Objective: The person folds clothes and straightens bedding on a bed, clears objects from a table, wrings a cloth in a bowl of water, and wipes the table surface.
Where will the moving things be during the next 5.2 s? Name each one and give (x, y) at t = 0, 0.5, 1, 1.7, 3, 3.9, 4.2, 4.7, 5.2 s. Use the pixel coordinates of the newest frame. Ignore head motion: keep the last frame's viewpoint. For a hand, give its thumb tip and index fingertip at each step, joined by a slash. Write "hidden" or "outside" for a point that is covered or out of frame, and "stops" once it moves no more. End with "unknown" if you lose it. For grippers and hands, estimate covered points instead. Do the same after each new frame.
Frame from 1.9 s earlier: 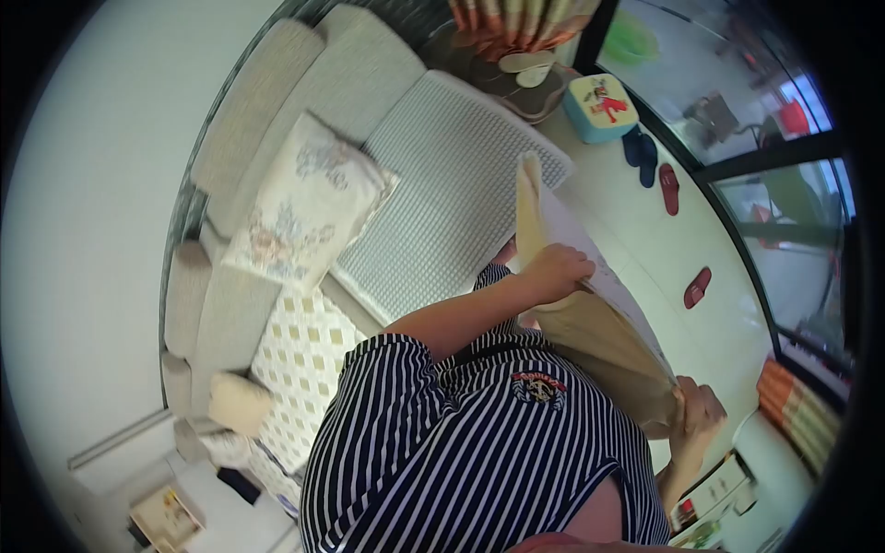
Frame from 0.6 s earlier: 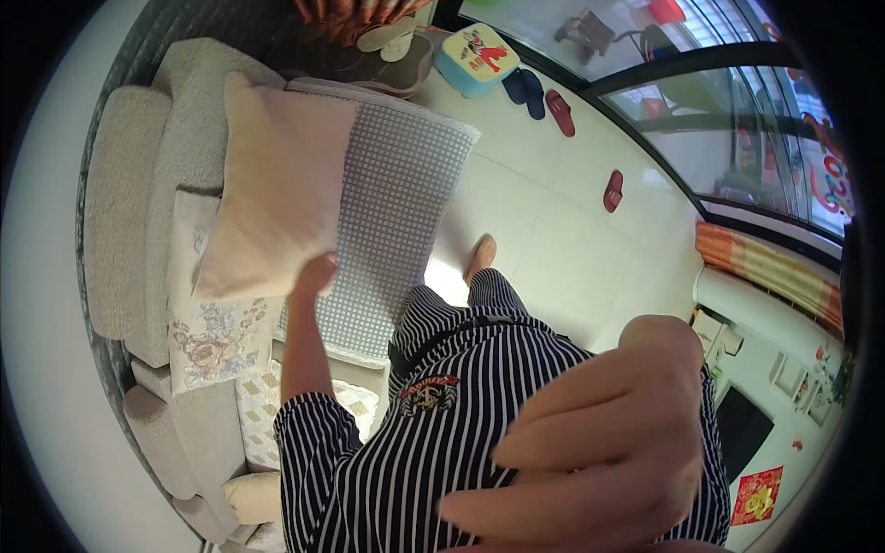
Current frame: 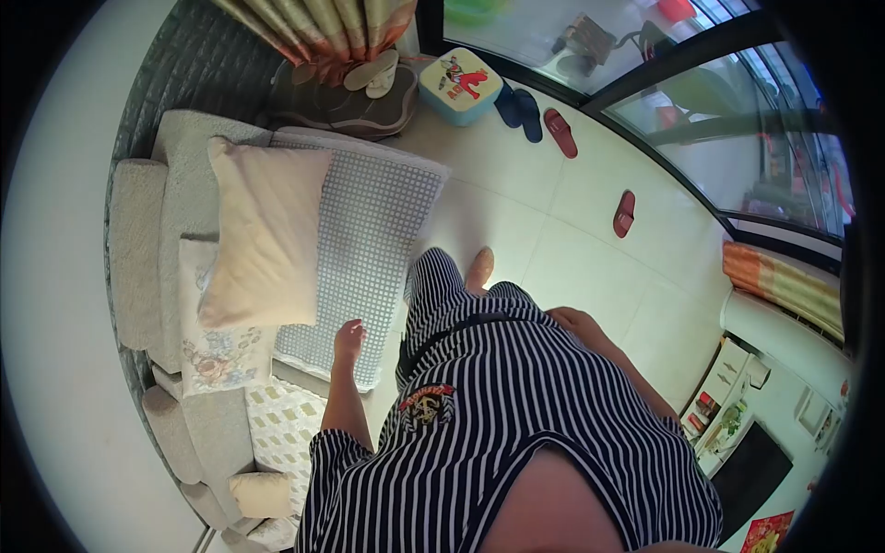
red slipper: (560, 133) (560, 133) (560, 133) (560, 133) (560, 133) (560, 133) (562, 138) (599, 187) (611, 197)
left hand: (364, 330)/(364, 322) (391, 251)/(392, 245) (418, 104)/(418, 103) (495, 83)/(495, 76) (530, 122)/(524, 126) (556, 163)/(556, 166) (556, 160)/(555, 164) (558, 171)/(558, 173) (558, 183)/(558, 185)
right hand: (554, 315)/(549, 311) (604, 250)/(600, 245) (632, 218)/(628, 218) (597, 159)/(597, 159) (531, 125)/(535, 122) (517, 116)/(520, 114) (571, 135)/(577, 132) (605, 186)/(606, 188) (621, 198)/(622, 201)

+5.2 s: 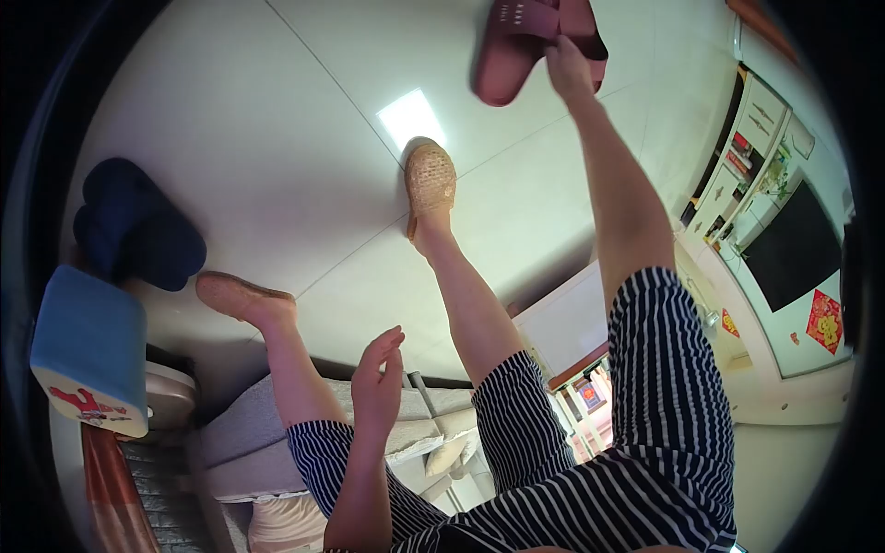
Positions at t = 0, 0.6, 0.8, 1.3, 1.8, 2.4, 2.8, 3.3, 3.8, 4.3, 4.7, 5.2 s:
red slipper: (514, 41) (490, 58) (356, 137) (218, 210) (287, 61) (174, 161) (172, 197) (172, 197) (172, 197) (172, 197) hidden hidden
red slipper: (586, 41) (541, 71) (405, 57) (326, 112) (315, 118) (241, 104) (224, 122) (224, 122) (224, 122) (224, 122) hidden hidden
left hand: (397, 352)/(397, 331) (371, 352)/(376, 335) (379, 349)/(383, 334) (376, 352)/(383, 339) (362, 361)/(370, 344) (334, 367)/(341, 349) (318, 383)/(320, 363) unknown
right hand: (550, 45)/(553, 41) (530, 43)/(528, 40) (405, 138)/(402, 109) (275, 219)/(267, 216) (304, 91)/(291, 113) (220, 135)/(240, 135) (376, 295)/(371, 265) (635, 395)/(632, 389) (712, 370)/(703, 363) (838, 307)/(834, 291) (793, 275)/(786, 267) (775, 249)/(768, 245)

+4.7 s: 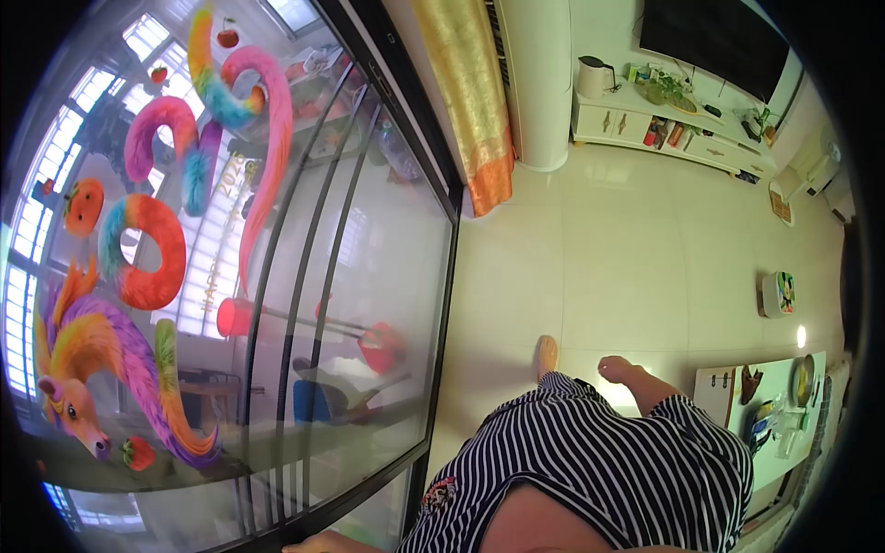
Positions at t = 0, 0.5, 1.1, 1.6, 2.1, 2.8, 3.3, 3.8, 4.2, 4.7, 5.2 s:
left hand: (278, 534)/(274, 521) (292, 468)/(290, 458) (382, 293)/(385, 293) (411, 250)/(414, 254) (511, 193)/(507, 194) (621, 160)/(617, 165) (732, 116)/(730, 116) (792, 154)/(789, 154) (807, 143)/(805, 143) (823, 159)/(820, 152) (825, 159)/(822, 156)
right hand: (598, 371)/(599, 371) (630, 327)/(630, 330) (607, 279)/(607, 285) (584, 248)/(584, 254) (620, 220)/(618, 225) (757, 246)/(756, 251) (760, 225)/(757, 230) (788, 225)/(786, 227) (816, 216)/(815, 220) (789, 173)/(786, 175) (804, 178)/(802, 181)

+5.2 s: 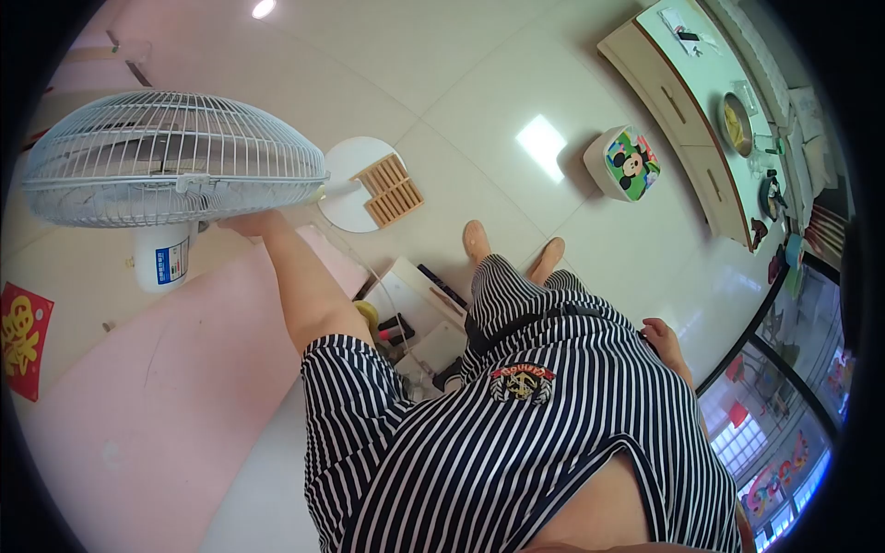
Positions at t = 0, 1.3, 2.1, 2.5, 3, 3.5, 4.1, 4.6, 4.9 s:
white pedestal fan: (201, 187) (230, 279) (255, 251) (262, 243) (269, 240) (269, 240) hidden hidden hidden
left hand: (231, 183)/(225, 201) (276, 275)/(262, 274) (364, 339)/(352, 335) (396, 318)/(385, 312) (500, 268)/(493, 259) (541, 216)/(534, 210) outside outside outside
right hand: (647, 327)/(644, 322) (653, 274)/(649, 269) (643, 265)/(640, 262) (636, 267)/(632, 262) (650, 288)/(648, 283) (662, 284)/(658, 285) (679, 131)/(675, 134) (654, 38)/(652, 44) outside

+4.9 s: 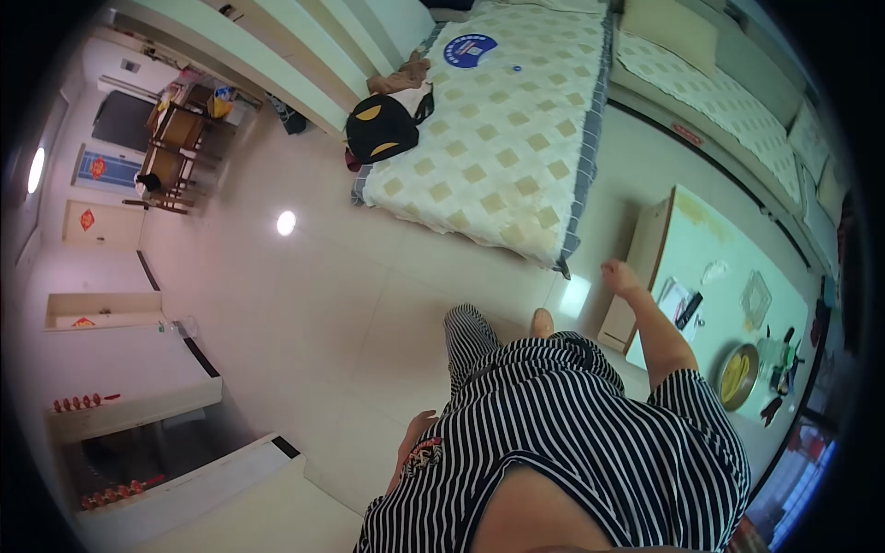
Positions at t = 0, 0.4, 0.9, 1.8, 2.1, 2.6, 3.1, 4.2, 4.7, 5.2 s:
black and yellow backpack: (380, 129) (380, 129) (380, 129) (406, 90) (451, 97) (464, 124) (463, 119) (465, 123) (457, 102) (457, 102)
gray striped underwear: hidden hidden hidden hidden hidden (422, 59) (417, 71) (396, 86) (400, 112) (404, 118)
small beige sock: hidden hidden (417, 46) (417, 46) (417, 46) (421, 48) hidden (382, 79) hidden hidden
black eyeglasses: hidden hidden hidden hidden (434, 99) (434, 99) (434, 99) (434, 99) (437, 98) (506, 87)
left hand: (439, 416)/(436, 411) (353, 261)/(354, 258) (362, 119)/(353, 107) (390, 81)/(393, 84) (427, 90)/(428, 95) (421, 53)/(419, 52) (423, 56)/(419, 62) (379, 89)/(377, 90) (402, 129)/(397, 132) (400, 134)/(399, 137)
right hand: (604, 267)/(604, 265) (530, 267)/(534, 274) (483, 226)/(486, 231) (453, 130)/(456, 137) (478, 70)/(487, 73) (477, 97)/(495, 93) (477, 96)/(494, 92) (478, 99)/(495, 96) (437, 92)/(440, 93) (511, 56)/(511, 62)

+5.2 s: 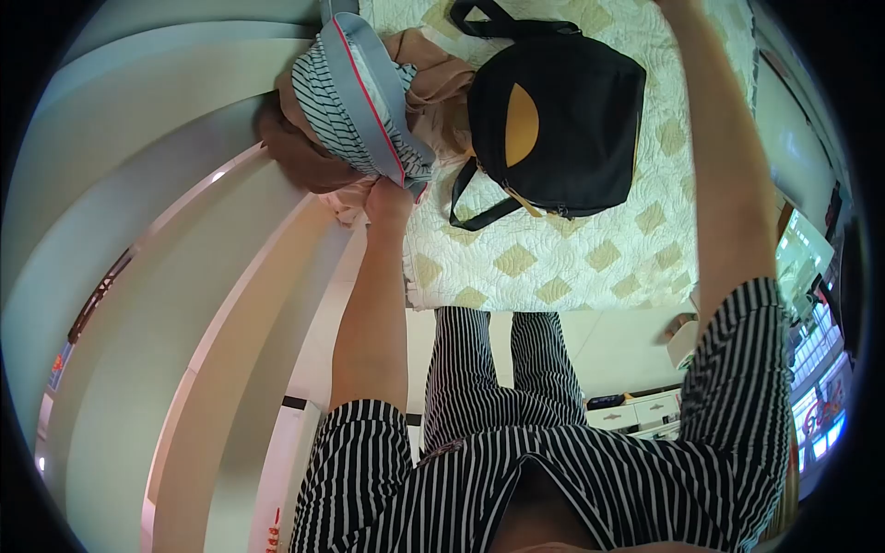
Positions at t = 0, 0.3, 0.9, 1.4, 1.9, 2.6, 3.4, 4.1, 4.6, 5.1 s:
gray striped underwear: (357, 104) (364, 104) (478, 289) (460, 261) stops
small beige sock: hidden hidden (392, 310) (408, 242) hidden hidden hidden hidden hidden hidden
black eyeglasses: (603, 7) (675, 4) stops
brown towel: (307, 145) (307, 145) (307, 145) (303, 90) (357, 137) hidden (644, 197) (664, 323) (778, 222) (624, 96)
left hand: (399, 184)/(394, 180) (404, 182)/(392, 178) (418, 314)/(416, 314) (354, 188)/(344, 177) (404, 191)/(416, 164) (165, 206)/(213, 81) (446, 257)/(479, 226) (460, 422)/(461, 373) (543, 14)/(533, 27) (467, 143)/(435, 144)
right hand: outside outside (472, 373)/(465, 361) (373, 139)/(347, 119) (509, 239)/(508, 203) unknown

